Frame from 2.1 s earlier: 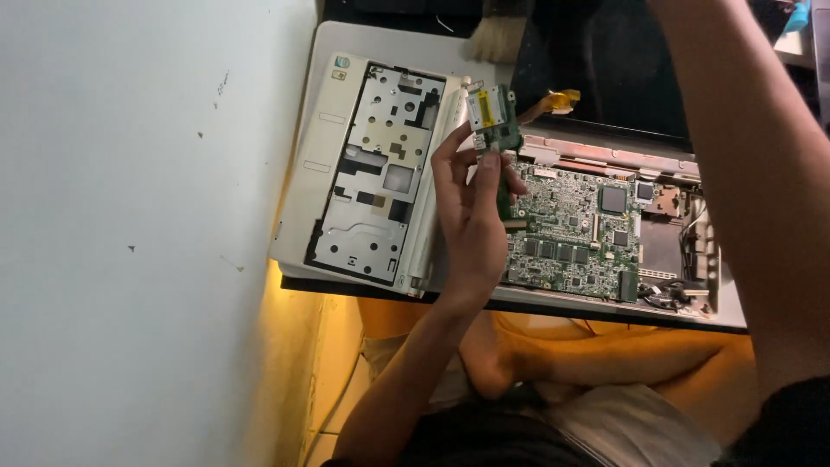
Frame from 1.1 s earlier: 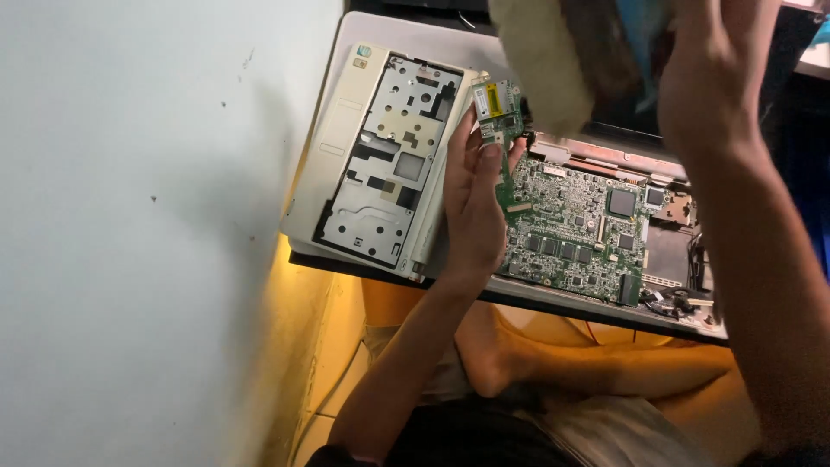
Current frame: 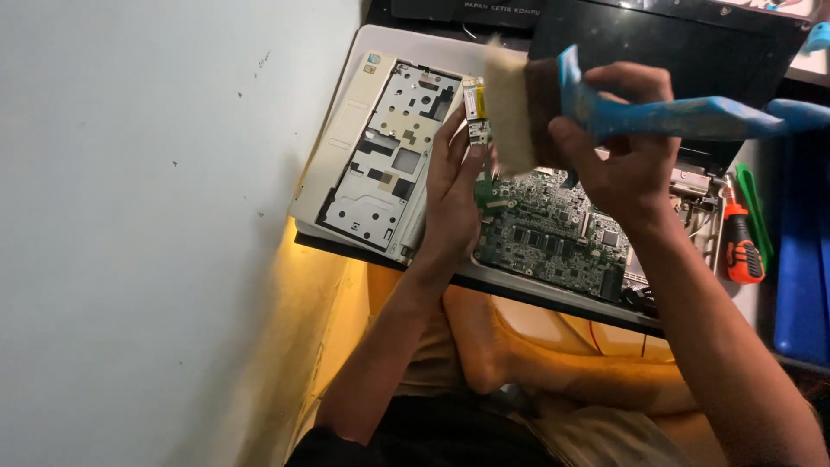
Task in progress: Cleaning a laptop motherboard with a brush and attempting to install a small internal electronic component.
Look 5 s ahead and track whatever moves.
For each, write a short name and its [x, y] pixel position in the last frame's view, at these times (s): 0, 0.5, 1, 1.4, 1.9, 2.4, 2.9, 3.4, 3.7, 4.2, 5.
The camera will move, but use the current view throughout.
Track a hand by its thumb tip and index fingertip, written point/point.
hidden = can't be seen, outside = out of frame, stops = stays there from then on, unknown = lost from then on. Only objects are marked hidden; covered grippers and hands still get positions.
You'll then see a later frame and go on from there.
small green circuit board: [481, 136] [478, 143] [479, 139] [456, 115] [465, 101] [464, 72] [468, 91] [482, 125] [462, 111] [475, 105] [463, 127]
paintbrush with blue handle: [603, 114] [592, 116] [597, 138] [591, 159] [599, 169] [597, 197] [598, 181] [625, 163] [600, 177] [599, 171] [606, 168]
left hand: [478, 147]/[464, 107] [469, 153]/[456, 115] [474, 157]/[466, 114] [455, 134]/[436, 94] [460, 108]/[450, 69] [465, 96]/[454, 55] [471, 105]/[444, 65] [499, 144]/[472, 107] [471, 122]/[451, 102] [488, 111]/[472, 90] [470, 133]/[466, 115]
right hand: [560, 123]/[596, 83] [543, 119]/[579, 86] [549, 134]/[572, 87] [543, 150]/[555, 99] [552, 145]/[568, 96] [534, 186]/[541, 141] [532, 151]/[549, 104] [585, 123]/[616, 72] [547, 145]/[571, 101] [554, 140]/[575, 100] [574, 136]/[594, 87]

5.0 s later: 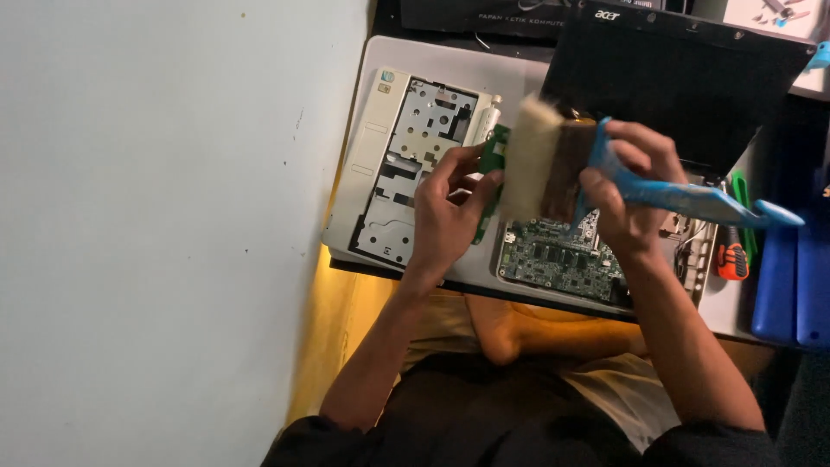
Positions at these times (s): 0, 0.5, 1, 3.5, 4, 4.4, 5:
small green circuit board: [490, 166] [504, 142] [499, 150] [553, 256] [661, 271] [728, 308] [733, 279]
paintbrush with blue handle: [616, 182] [580, 213] [567, 225] [475, 65] stops
black cable with connector: hidden hidden hidden [659, 306] [669, 307] [675, 308] [685, 309]
left hand: [499, 176]/[491, 151] [494, 169]/[490, 142] [477, 151]/[476, 126] [537, 247]/[544, 234] [646, 273]/[647, 251] [751, 352]/[757, 350] [693, 301]/[698, 292]
right hand: [595, 174]/[616, 129] [532, 198]/[543, 164] [526, 223]/[532, 187] [562, 129]/[570, 81] [669, 296]/[669, 274] [728, 331]/[708, 340] [728, 313]/[717, 316]

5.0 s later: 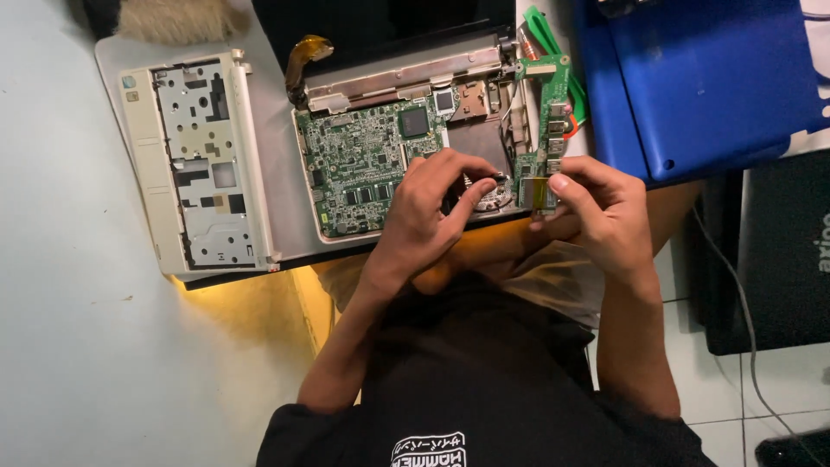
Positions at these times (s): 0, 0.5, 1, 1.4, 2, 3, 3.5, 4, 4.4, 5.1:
small green circuit board: [546, 136] [536, 121] [570, 149] [560, 133] [465, 131] [486, 139] [446, 139] [437, 147] [442, 142] [469, 139]
black cable with connector: [495, 195] [489, 194] [483, 199] [477, 196] [481, 199] [476, 203] [467, 203] [468, 207] [476, 206] [479, 204]
left hand: [495, 184]/[496, 172] [474, 177]/[475, 170] [468, 180]/[470, 175] [468, 183]/[469, 177] [470, 185]/[471, 174] [465, 180]/[472, 174] [466, 183]/[471, 173] [458, 182]/[474, 172] [460, 180]/[476, 163] [473, 187]/[474, 175]
right hand: [552, 177]/[546, 184] [550, 162]/[541, 156] [599, 167]/[595, 161] [563, 123]/[575, 123] [476, 100]/[466, 113] [528, 167]/[519, 140] [483, 193]/[480, 167] [488, 183]/[477, 161] [485, 180]/[475, 165] [518, 167]/[514, 147]

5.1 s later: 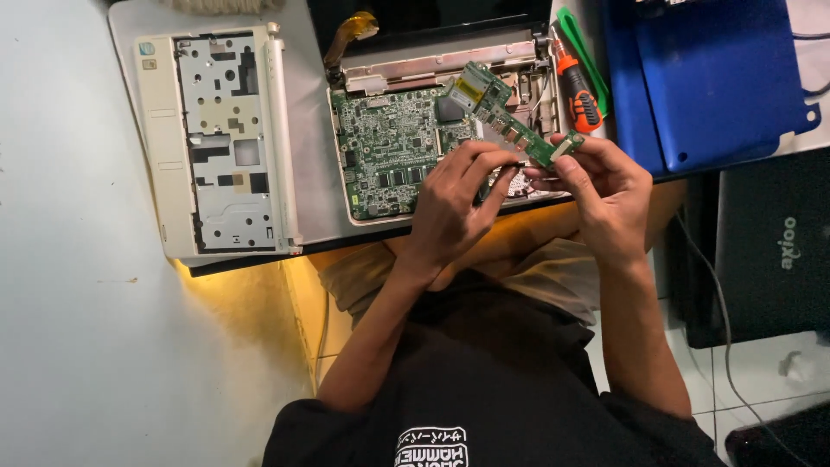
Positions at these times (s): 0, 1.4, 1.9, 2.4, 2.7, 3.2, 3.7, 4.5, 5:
small green circuit board: [511, 127] [541, 139] [555, 111] [505, 115] [469, 110] [443, 98] [445, 103] [489, 127] [538, 145]
black cable with connector: [519, 189] [526, 196] [520, 191] [510, 183] [504, 183] [498, 185] [500, 186] stops
left hand: [514, 173]/[519, 160] [489, 195]/[510, 167] [505, 178]/[516, 161] [503, 152]/[508, 144] [502, 149]/[508, 143] [506, 143]/[503, 144] [508, 145]/[504, 148] [500, 156]/[503, 149] [494, 154]/[486, 146]
right hand: [559, 155]/[553, 137] [584, 178]/[593, 145] [576, 178]/[592, 150] [538, 159]/[546, 125] [527, 162]/[528, 124] [527, 154]/[523, 138] [524, 156]/[521, 140] [542, 150]/[543, 130] [609, 180]/[597, 151]

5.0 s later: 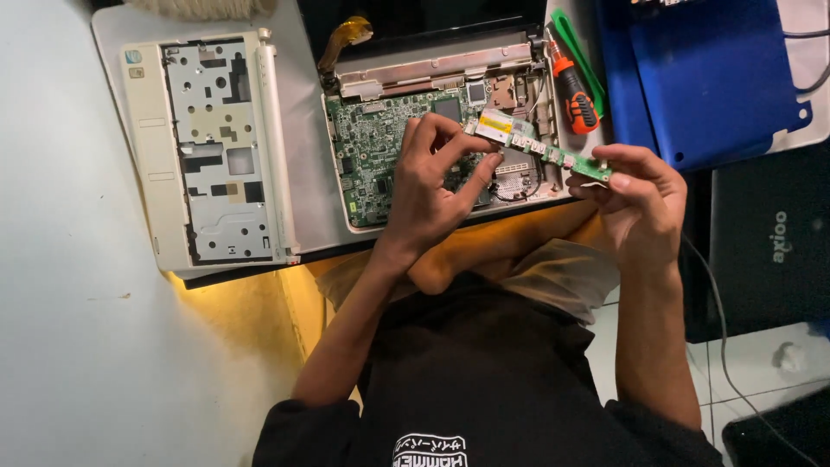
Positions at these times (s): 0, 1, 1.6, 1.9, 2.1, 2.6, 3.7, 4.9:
small green circuit board: [538, 148] [498, 218] [531, 223] [533, 225] [538, 227] stops
black cable with connector: [508, 193] hidden hidden hidden hidden hidden [533, 188] [521, 187]
left hand: [496, 159]/[488, 152] [515, 177]/[518, 168] [521, 183]/[525, 171] [526, 197]/[535, 170] [529, 197]/[539, 176] [539, 190]/[545, 171] [530, 178]/[530, 150] [520, 164]/[534, 155]
right hand: [611, 183]/[598, 154] [541, 151]/[508, 144] [560, 150]/[528, 144] [565, 156]/[532, 150] [565, 158]/[532, 150] [566, 168]/[538, 153] [564, 163]/[536, 144] [553, 169]/[541, 154]

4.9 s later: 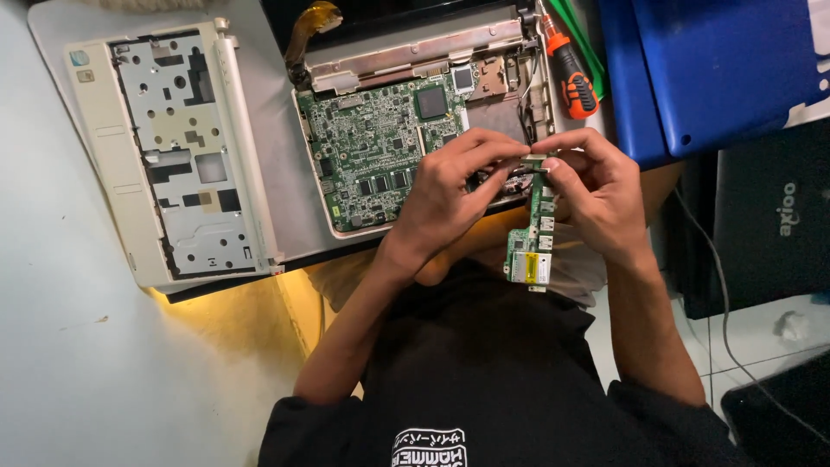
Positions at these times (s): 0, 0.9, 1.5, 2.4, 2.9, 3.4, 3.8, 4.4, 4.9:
small green circuit board: [539, 223] [525, 218] [539, 207] [539, 215] [533, 213] [539, 217] [544, 221] [537, 205] [566, 195]
left hand: [515, 161]/[529, 150] [512, 158]/[524, 143] [514, 155]/[513, 146] [521, 151]/[525, 142] [514, 151]/[526, 146] [513, 159]/[528, 146] [513, 162]/[528, 150] [510, 153]/[518, 140] [533, 139]/[541, 125]
right hand: [551, 161]/[537, 144] [536, 146]/[533, 141] [547, 174]/[547, 163] [543, 153]/[536, 161] [545, 161]/[543, 157] [541, 156]/[542, 155] [556, 157]/[552, 162] [523, 153]/[534, 148] [530, 163]/[528, 153]

